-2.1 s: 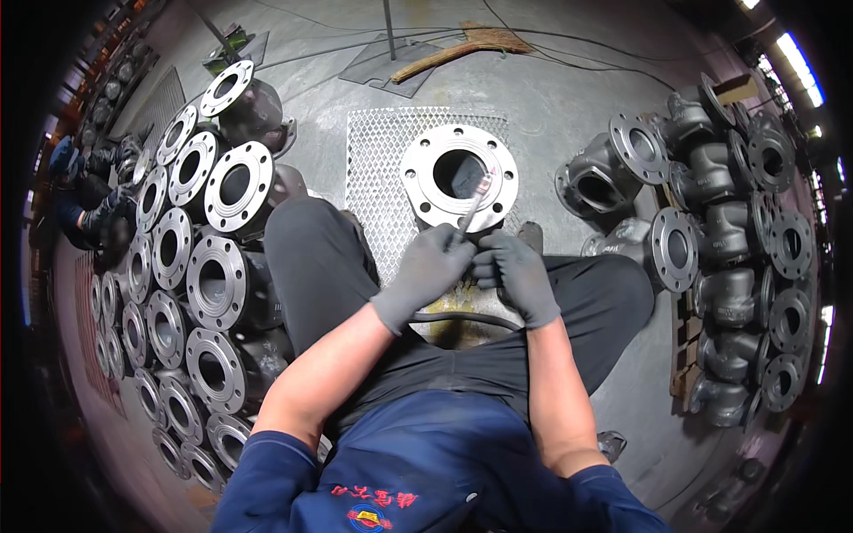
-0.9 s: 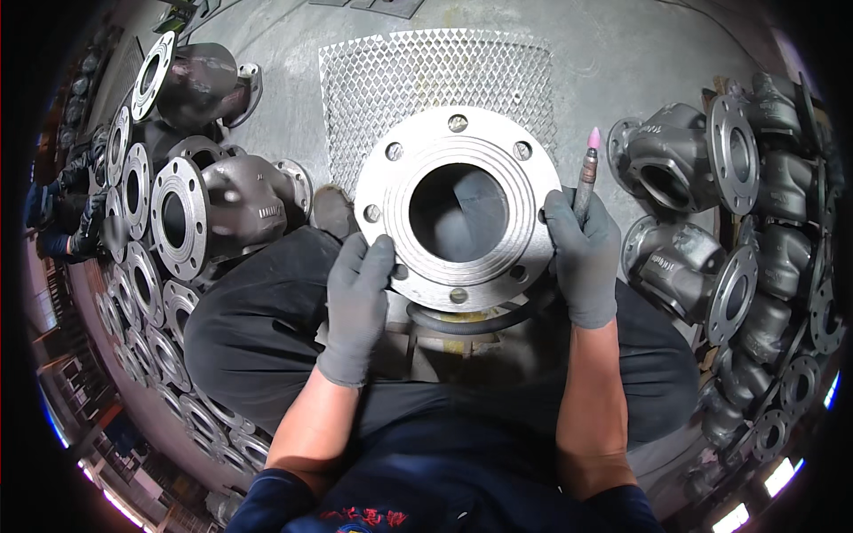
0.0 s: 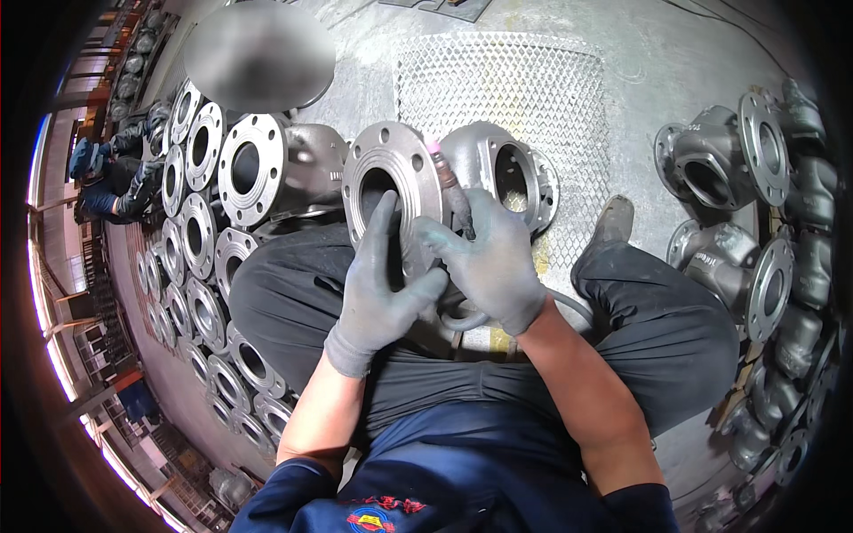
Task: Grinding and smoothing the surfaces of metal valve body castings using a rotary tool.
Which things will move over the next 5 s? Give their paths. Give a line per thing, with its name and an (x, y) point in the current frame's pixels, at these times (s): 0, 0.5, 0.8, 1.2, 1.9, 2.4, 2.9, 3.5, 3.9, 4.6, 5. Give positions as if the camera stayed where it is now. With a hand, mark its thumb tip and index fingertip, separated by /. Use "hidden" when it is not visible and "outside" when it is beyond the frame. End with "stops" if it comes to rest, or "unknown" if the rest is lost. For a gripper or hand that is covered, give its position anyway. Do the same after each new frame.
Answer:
flanged metal valve body casting: (453, 180) (448, 195) (443, 195) (438, 194) (430, 184) (421, 184) (416, 184) (413, 183) (413, 182) (414, 182) (421, 179)
pink-tipped rotary grinder with flexible hose: (452, 191) (609, 174) (581, 181) (565, 191) (504, 178) (491, 177) (480, 181) (476, 184) (475, 184) (474, 185) (536, 143)
left hand: (429, 260)/(384, 198) (399, 259)/(366, 190) (384, 261)/(355, 197) (380, 265)/(350, 198) (368, 263)/(344, 210) (386, 262)/(346, 210) (390, 261)/(350, 203) (382, 263)/(351, 202) (389, 257)/(351, 202) (386, 262)/(349, 206) (381, 254)/(352, 195)
right hand: (420, 227)/(450, 211) (605, 195)/(598, 177) (582, 203)/(578, 184) (570, 220)/(568, 194) (529, 190)/(511, 173) (511, 174)/(507, 172) (502, 184)/(486, 176) (487, 180)/(488, 178) unknown

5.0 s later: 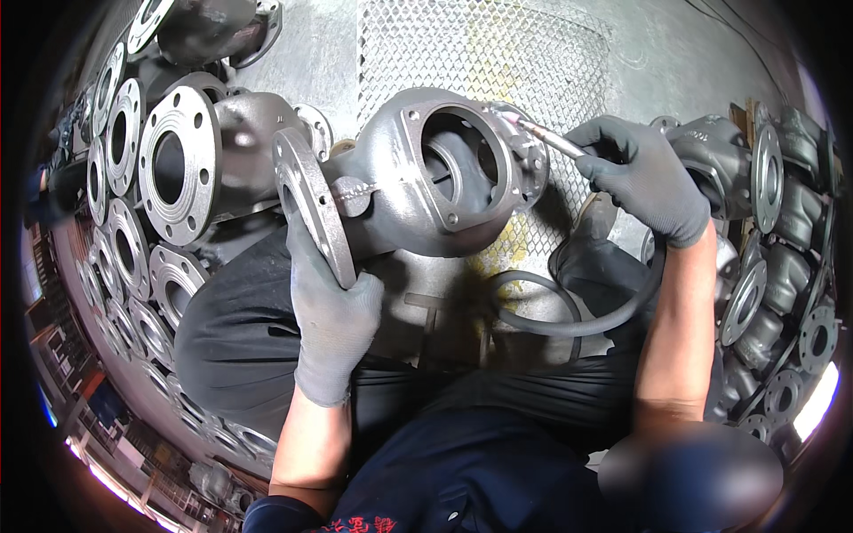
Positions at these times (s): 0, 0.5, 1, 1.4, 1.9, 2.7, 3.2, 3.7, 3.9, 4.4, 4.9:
flanged metal valve body casting: (407, 179) (434, 166) (436, 147) (453, 111) (437, 97) (429, 96) (433, 95) (438, 106) (437, 110) (438, 108) (446, 100)
pink-tipped rotary grinder with flexible hose: (553, 140) (582, 213) (569, 196) (561, 182) (542, 135) (564, 126) (568, 128) (567, 145) (552, 164) stops
left hand: (356, 274)/(312, 199) (350, 238)/(317, 172) (345, 202)/(315, 157) (402, 141)/(335, 89) (371, 141)/(345, 99) (392, 135)/(347, 95) (407, 132)/(350, 83) (409, 192)/(324, 78) (411, 203)/(329, 99) (407, 194)/(327, 89) (437, 192)/(334, 77)
right hand: (584, 164)/(573, 148) (584, 239)/(582, 200) (572, 223)/(569, 183) (560, 202)/(559, 172) (553, 148)/(543, 125) (578, 138)/(562, 127) (582, 142)/(562, 131) (580, 155)/(562, 135) (566, 177)/(552, 157) (557, 173)/(546, 153) (560, 171)/(553, 147)

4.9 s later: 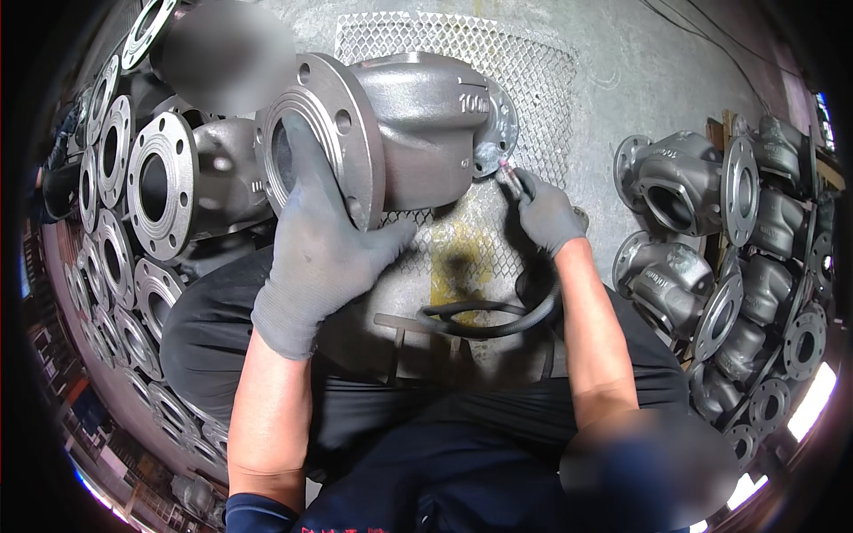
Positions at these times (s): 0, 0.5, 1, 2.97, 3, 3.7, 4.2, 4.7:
flanged metal valve body casting: (393, 133) (391, 199) (375, 221) (368, 215) (369, 214) (380, 188) (370, 228) (370, 226)
pink-tipped rotary grinder with flexible hose: (514, 181) (519, 238) (482, 221) (500, 215) (504, 213) (473, 231) (403, 264) (372, 264)
left hand: (386, 219)/(293, 114) (362, 251)/(289, 150) (322, 283)/(250, 204) (320, 215)/(255, 175) (319, 206)/(256, 164) (345, 263)/(274, 170) (333, 282)/(256, 218) (339, 284)/(259, 222)
right hand: (522, 194)/(516, 170) (521, 257)/(520, 228) (484, 234)/(478, 207) (504, 228)/(500, 201) (507, 228)/(504, 202) (483, 257)/(481, 212) (427, 286)/(407, 249) (403, 285)/(383, 256)

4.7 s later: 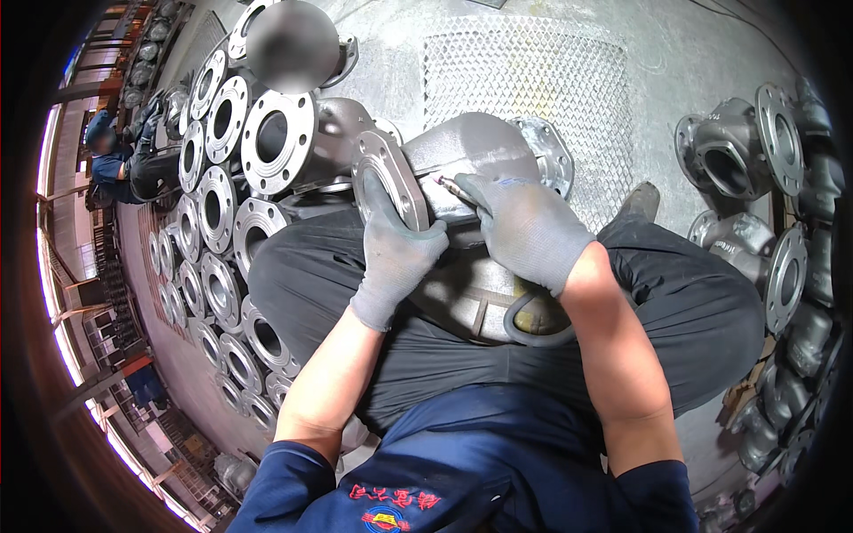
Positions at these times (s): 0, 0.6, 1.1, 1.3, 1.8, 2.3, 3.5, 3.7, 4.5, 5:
flanged metal valve body casting: (460, 169) (462, 170) (461, 167) (464, 165) (466, 159) (465, 159) (466, 149) (464, 141) stops
pink-tipped rotary grinder with flexible hose: (461, 193) (476, 200) (457, 208) (465, 200) (451, 198) (455, 189) (559, 185) (549, 167) (549, 169) (568, 175)
left hand: (431, 222)/(367, 159) (442, 218)/(370, 155) (409, 182)/(384, 141) (413, 172)/(398, 139) (412, 142)/(414, 133) (407, 141)/(410, 133) (405, 114)/(373, 103) (394, 106)/(367, 102) (399, 110)/(369, 105) (411, 117)/(371, 105)
right hand: (487, 210)/(471, 190) (499, 215)/(479, 186) (488, 228)/(468, 195) (485, 222)/(467, 190) (478, 228)/(464, 186) (473, 227)/(460, 187) (564, 197)/(560, 173) (554, 180)/(550, 156) (553, 181)/(549, 160) (566, 191)/(567, 170)

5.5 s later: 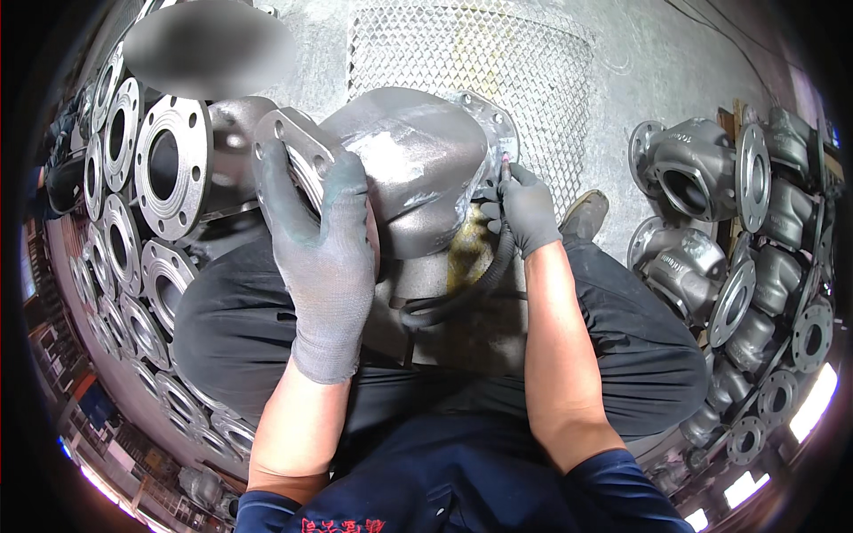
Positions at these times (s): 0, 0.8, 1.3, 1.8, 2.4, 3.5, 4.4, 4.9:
flanged metal valve body casting: (393, 173) (388, 162) (387, 156) (385, 155) (382, 162) (383, 164) (394, 160) (403, 155)
pink-tipped rotary grinder with flexible hose: (505, 175) (541, 169) (520, 168) (518, 167) (545, 162) (523, 157) (521, 189) (515, 192)
left hand: (353, 166)/(284, 135) (302, 160)/(290, 130) (274, 158)/(255, 133) (278, 155)/(254, 130) (331, 135)/(267, 109) (365, 135)/(288, 102) (344, 119)/(282, 91) (331, 100)/(282, 87)
right hand: (503, 183)/(497, 168) (563, 176)/(548, 170) (535, 170)/(516, 164) (528, 167)/(512, 161) (566, 176)/(539, 146) (546, 174)/(521, 161) (539, 205)/(514, 183) (530, 207)/(511, 185)

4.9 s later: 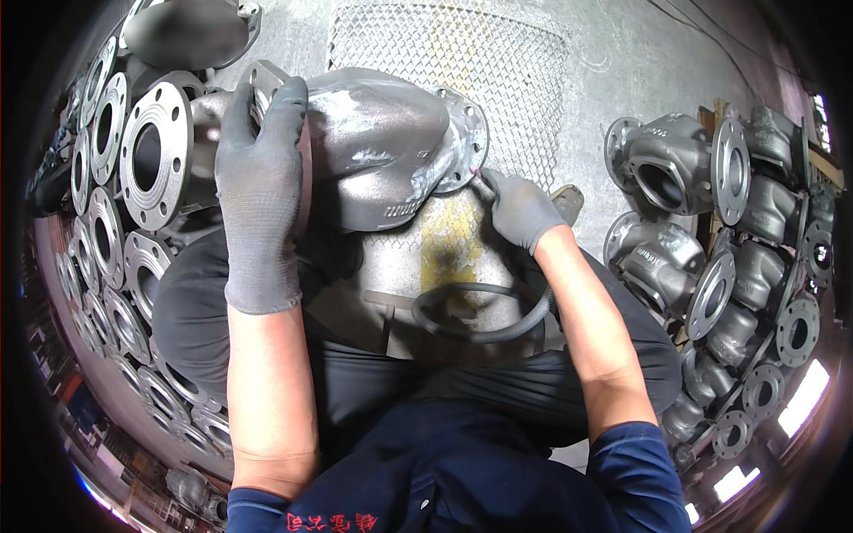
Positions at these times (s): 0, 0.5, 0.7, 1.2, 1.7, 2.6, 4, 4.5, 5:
flanged metal valve body casting: (369, 147) (348, 149) (345, 148) (348, 149) (351, 150) (352, 149) (342, 145) stops
pink-tipped rotary grinder with flexible hose: (486, 185) (452, 176) (446, 176) (437, 169) (450, 184) (446, 163) (432, 188) stops
left hand: (301, 94)/(257, 83) (225, 117)/(238, 106) (218, 112)/(240, 107) (218, 113)/(238, 100) (225, 102)/(238, 94) (223, 102)/(243, 96) (206, 91)/(221, 90) stops
right hand: (502, 200)/(483, 178) (460, 190)/(447, 165) (460, 187)/(441, 169) (459, 183)/(442, 176) (455, 197)/(441, 169) (461, 179)/(448, 165) (430, 205)/(430, 191) (418, 209)/(422, 194) (424, 211)/(426, 196)

